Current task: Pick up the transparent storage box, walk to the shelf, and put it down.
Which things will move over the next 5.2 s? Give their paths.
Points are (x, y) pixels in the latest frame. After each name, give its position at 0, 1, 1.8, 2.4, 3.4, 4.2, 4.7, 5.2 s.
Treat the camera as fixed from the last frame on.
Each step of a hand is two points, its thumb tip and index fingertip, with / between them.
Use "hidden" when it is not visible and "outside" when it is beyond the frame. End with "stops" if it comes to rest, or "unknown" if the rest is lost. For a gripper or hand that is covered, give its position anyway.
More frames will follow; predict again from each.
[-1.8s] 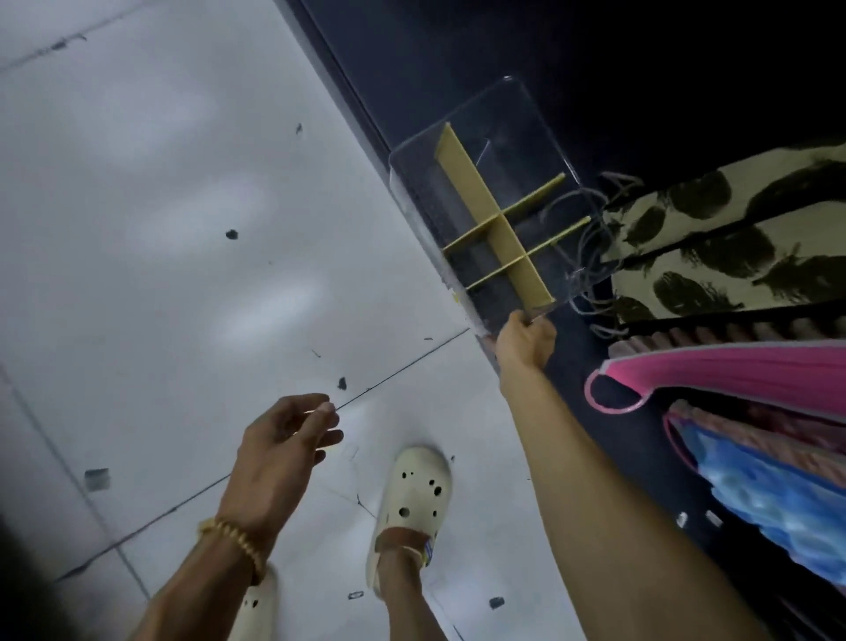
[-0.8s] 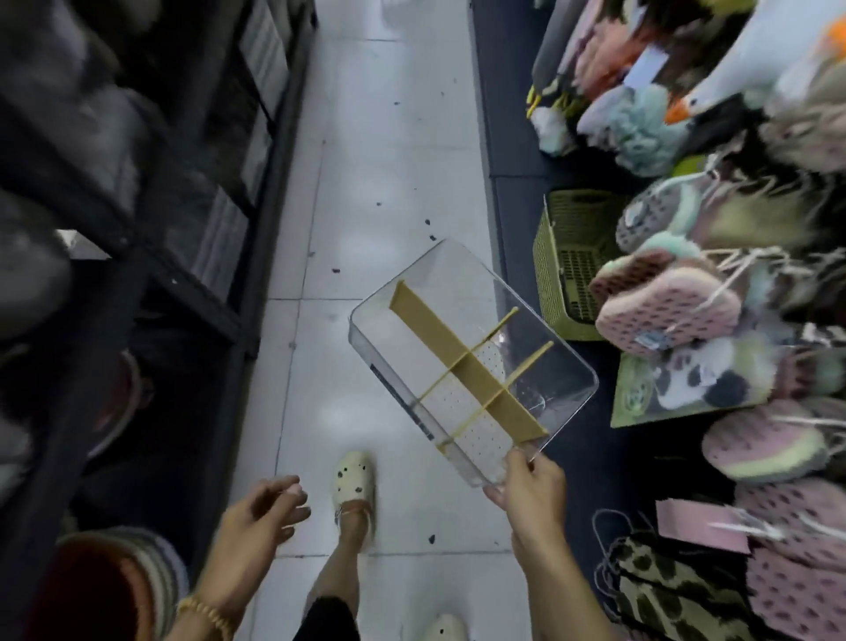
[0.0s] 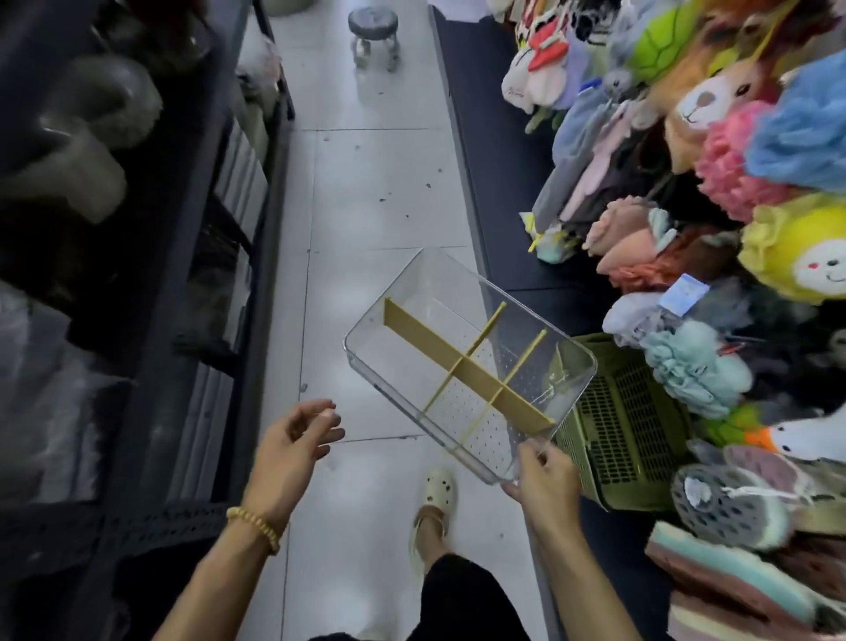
transparent storage box with yellow dividers: (468, 365) (430, 60) outside outside outside (465, 8) (479, 58) (489, 71)
left hand: (330, 412)/(336, 405) (337, 50)/(339, 47) outside outside outside outside (446, 26)/(447, 25) (447, 37)/(449, 37)
right hand: (523, 455)/(516, 467) (464, 97)/(458, 95) outside outside outside (451, 19)/(449, 17) (459, 65)/(459, 68) (471, 74)/(470, 79)

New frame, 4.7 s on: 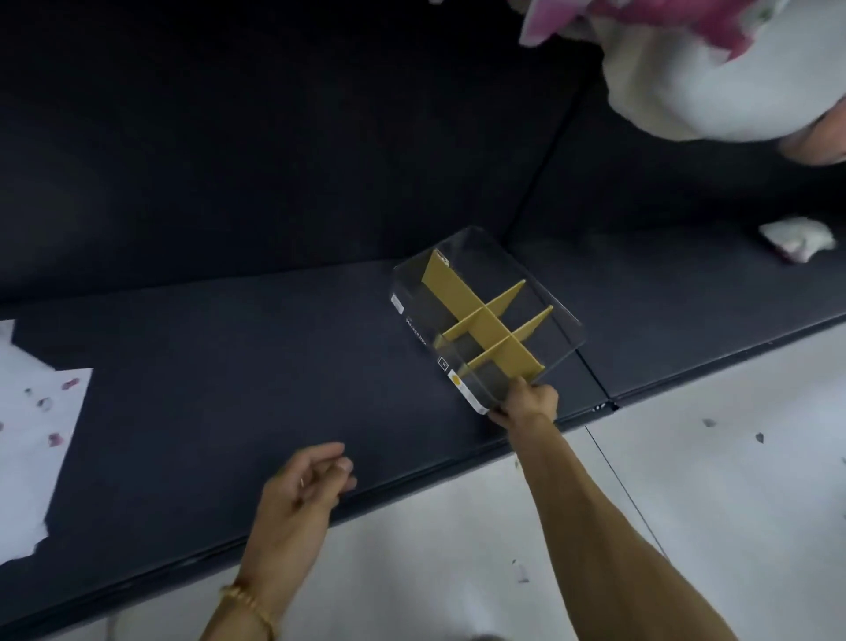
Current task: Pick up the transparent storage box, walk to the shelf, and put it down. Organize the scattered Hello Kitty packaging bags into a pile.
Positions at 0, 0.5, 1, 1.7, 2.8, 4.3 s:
transparent storage box with yellow dividers: (485, 319) (523, 293) stops
white Hello Kitty packaging bags: outside outside outside outside outside (326, 416)
left hand: (341, 466)/(349, 454) (409, 445)/(417, 434) (389, 446)/(396, 436) outside outside (142, 373)/(126, 359)
right hand: (513, 385)/(507, 387) (542, 343)/(534, 352) (528, 349)/(533, 356) (92, 465)/(141, 423) outside (340, 348)/(328, 359)

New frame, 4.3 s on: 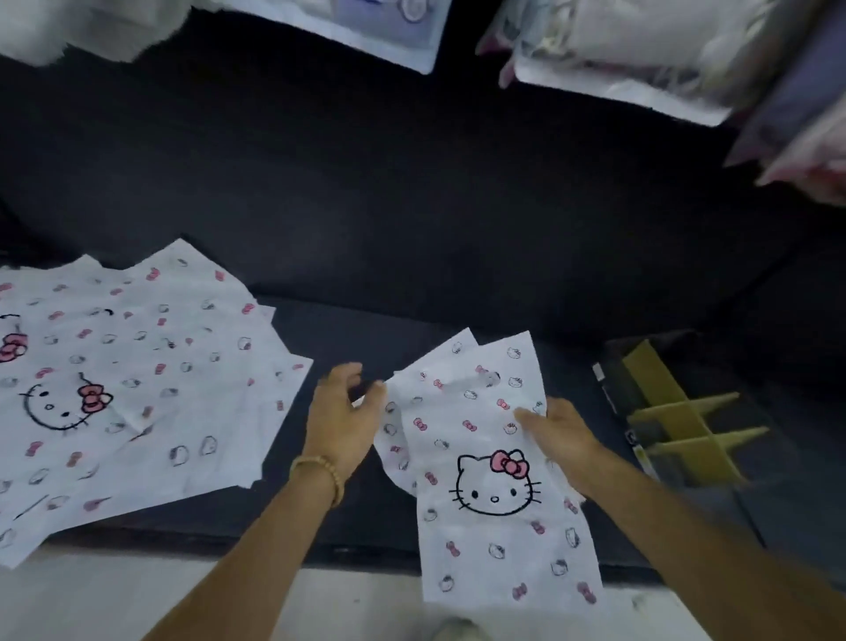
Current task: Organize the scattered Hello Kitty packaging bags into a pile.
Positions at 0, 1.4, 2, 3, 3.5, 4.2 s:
transparent storage box with yellow dividers: (687, 419) (715, 414) (791, 446) (791, 446) hidden hidden
white Hello Kitty packaging bags: (494, 469) (608, 458) (642, 465) (666, 458) (666, 458) hidden
white Hello Kitty packaging bags: (69, 407) (69, 407) (69, 407) (69, 407) (69, 407) (34, 440)
left hand: (382, 380)/(368, 365) (561, 471)/(550, 422) (592, 467)/(568, 423) (481, 426)/(478, 411) outside outside
right hand: (517, 412)/(505, 418) (667, 445)/(663, 435) (634, 458)/(641, 442) (542, 366)/(532, 367) (213, 343)/(205, 346) (39, 390)/(81, 362)

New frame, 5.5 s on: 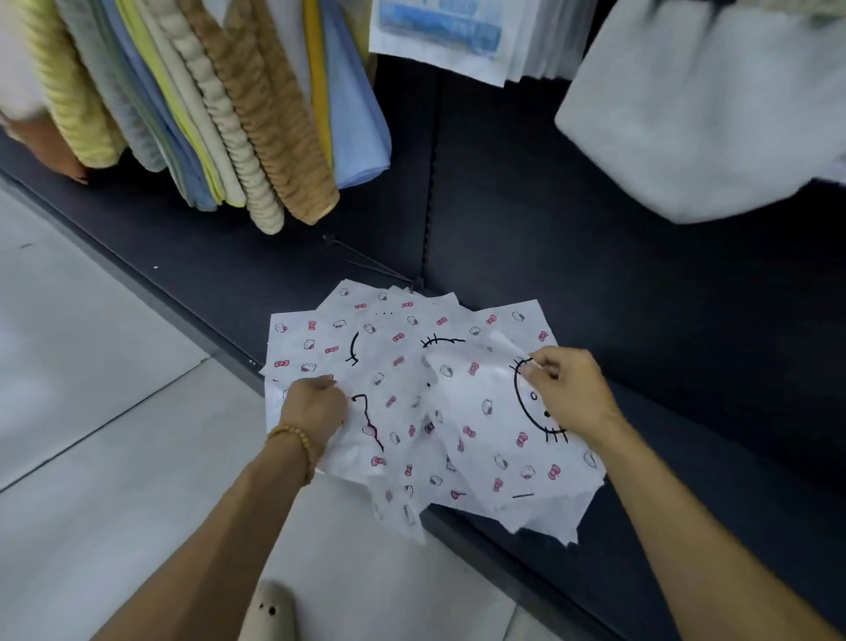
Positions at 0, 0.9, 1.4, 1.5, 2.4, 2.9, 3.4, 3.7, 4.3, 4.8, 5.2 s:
white Hello Kitty packaging bags: (456, 423) (449, 466) (441, 494) (436, 504) (450, 539) (427, 564) (369, 538) (336, 522) (335, 510) (442, 501) (651, 534)
left hand: (332, 400)/(348, 399) (460, 420)/(438, 426) (433, 461)/(452, 439) (434, 441)/(451, 402) (421, 418)/(392, 450) (413, 491)/(405, 460) (329, 477)/(328, 495) (320, 472)/(321, 491) (321, 452)/(316, 475) (438, 451)/(423, 451) (637, 457)/(603, 440)
right hand: (522, 366)/(525, 383) (486, 428)/(514, 439) (475, 462)/(509, 460) (486, 470)/(515, 481) (472, 464)/(485, 477) (440, 472)/(466, 490) (411, 440)/(420, 434) (421, 437)/(426, 428) (424, 446)/(456, 454) (475, 441)/(472, 439) (730, 494)/(717, 480)

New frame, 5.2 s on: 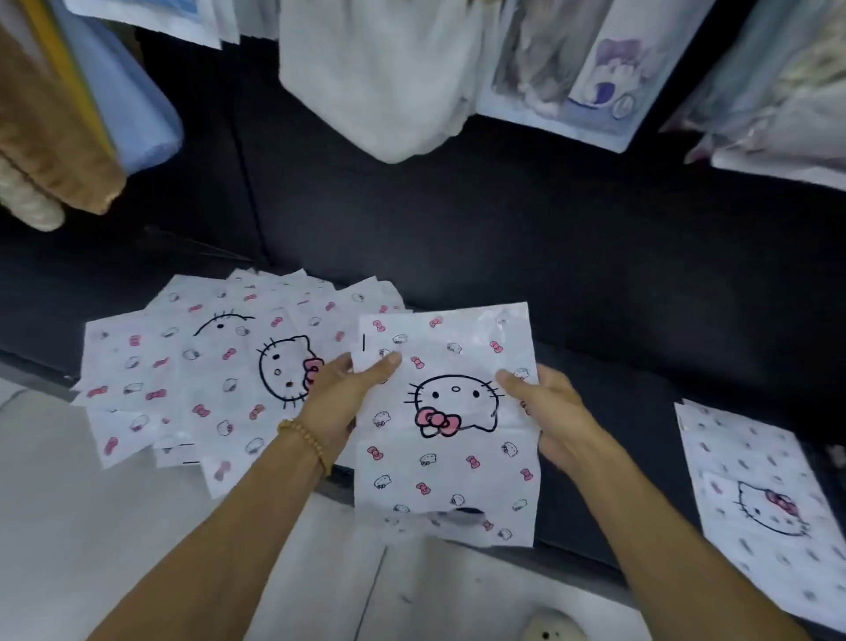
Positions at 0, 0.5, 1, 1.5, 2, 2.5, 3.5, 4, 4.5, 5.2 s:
white Hello Kitty packaging bags: (449, 423) (688, 493) (766, 520) (775, 517) (781, 506) (781, 506) hidden hidden hidden hidden
large white Hello Kitty packaging bags: (284, 377) (284, 377) (284, 377) (284, 377) (284, 377) (284, 377) (335, 413) (365, 488) (254, 534) (213, 497)
left hand: (404, 362)/(396, 359) (676, 434)/(674, 414) (737, 515)/(718, 472) (754, 522)/(736, 477) (669, 459)/(664, 438) (368, 423)/(366, 408) (246, 402)/(197, 379) (238, 431)/(244, 415) (85, 456)/(90, 452) outside
right hand: (494, 376)/(488, 368) (770, 493)/(757, 480) (829, 509)/outside (799, 500)/(809, 491) (735, 413)/(730, 404) (495, 351)/(492, 344) (304, 372)/(308, 380) (292, 383)/(311, 358) (192, 377)/(203, 357) (109, 382)/(127, 385)

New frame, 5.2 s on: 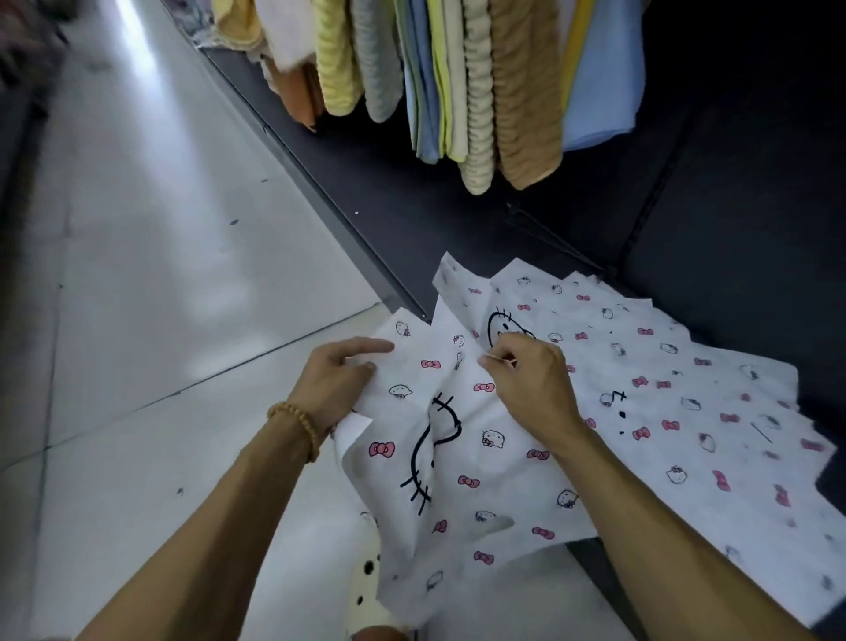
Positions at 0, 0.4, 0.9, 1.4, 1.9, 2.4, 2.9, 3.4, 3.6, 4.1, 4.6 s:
large white Hello Kitty packaging bags: (443, 456) (449, 458) (450, 420) (441, 407) (422, 382) (437, 348) (480, 362) (498, 413) (509, 413) (448, 391) (431, 395)
left hand: (368, 370)/(393, 347) (452, 370)/(452, 373) (423, 310)/(417, 313) (371, 299)/(363, 300) (308, 319)/(259, 281) (219, 305)/(228, 265) (322, 225)/(374, 209) (598, 203)/(513, 259) (489, 170)/(494, 183) (438, 217)/(459, 239) (468, 270)/(467, 283)
right hand: (484, 357)/(499, 370) (487, 426)/(502, 431) (612, 402)/(602, 406) (598, 409)/(593, 383) (547, 363)/(579, 380) (679, 313)/(656, 323) (797, 73)/(784, 52) (610, 150)/(588, 172) (583, 263)/(575, 207) (643, 193)/(679, 287) (486, 356)/(475, 338)

